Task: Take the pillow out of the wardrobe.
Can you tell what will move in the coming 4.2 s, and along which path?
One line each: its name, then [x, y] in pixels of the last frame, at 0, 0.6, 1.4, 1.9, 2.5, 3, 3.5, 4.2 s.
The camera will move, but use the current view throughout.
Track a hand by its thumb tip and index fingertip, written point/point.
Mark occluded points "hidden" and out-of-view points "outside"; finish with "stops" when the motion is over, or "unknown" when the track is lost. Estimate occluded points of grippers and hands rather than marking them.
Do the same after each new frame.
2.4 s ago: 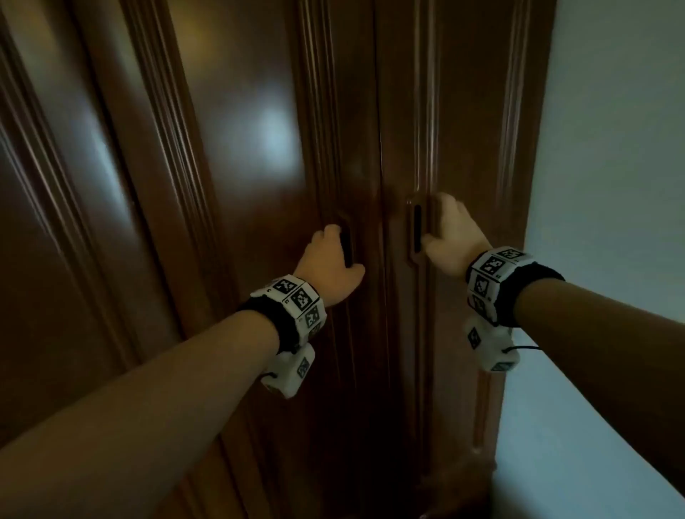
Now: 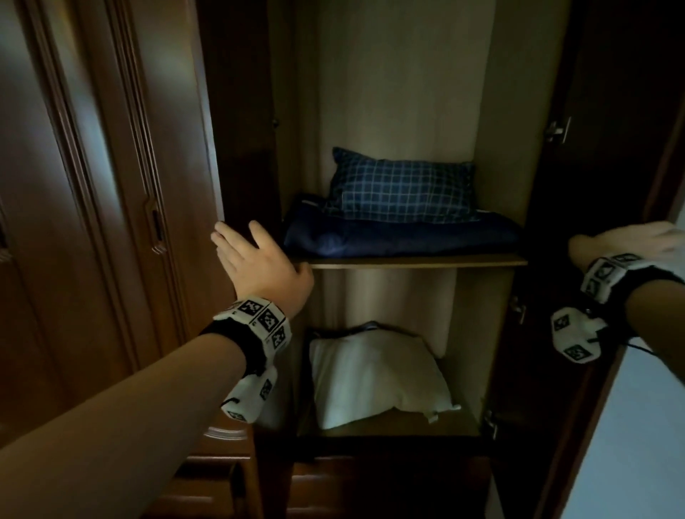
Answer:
wide brown wooden wardrobe door: [248, 209] [271, 209] stops
narrow brown wooden wardrobe door: [594, 230] [603, 212] stops
blue plaid pillow: [401, 190] [401, 190] [401, 190] [399, 187] [387, 191] [403, 192] [402, 195] [418, 208]
left hand: [304, 266]/[250, 223] [334, 272]/[311, 252] [386, 222]/[373, 211] [388, 221]/[374, 209] [391, 219]/[378, 189] [397, 207]/[390, 198] [377, 213]/[380, 211] [416, 211]/[423, 201]
right hand: [607, 236]/[591, 248] [457, 243]/[482, 224] [420, 217]/[432, 199] [420, 215]/[427, 187] [426, 188]/[426, 188] [419, 220]/[422, 181] [421, 212]/[419, 190] [458, 222]/[463, 202]

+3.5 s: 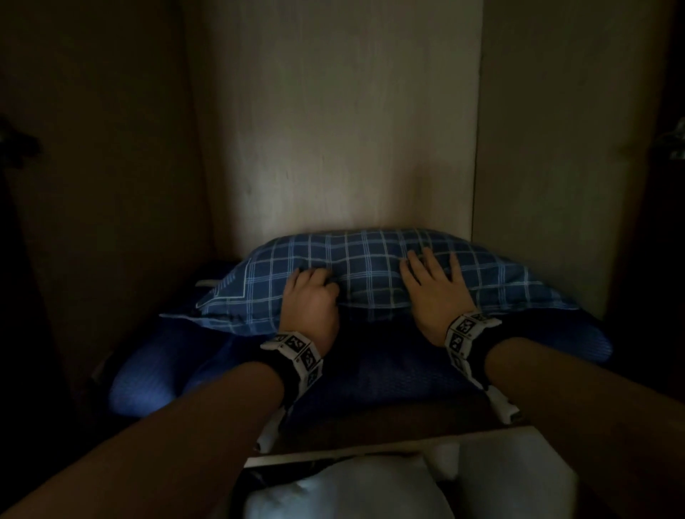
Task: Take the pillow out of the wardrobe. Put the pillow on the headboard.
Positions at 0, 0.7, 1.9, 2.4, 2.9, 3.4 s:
blue plaid pillow: [369, 280] outside hidden hidden hidden hidden
left hand: [326, 311]/[331, 306] [417, 404]/[433, 351] unknown
right hand: [411, 303]/[404, 260] [595, 473]/[585, 369] unknown

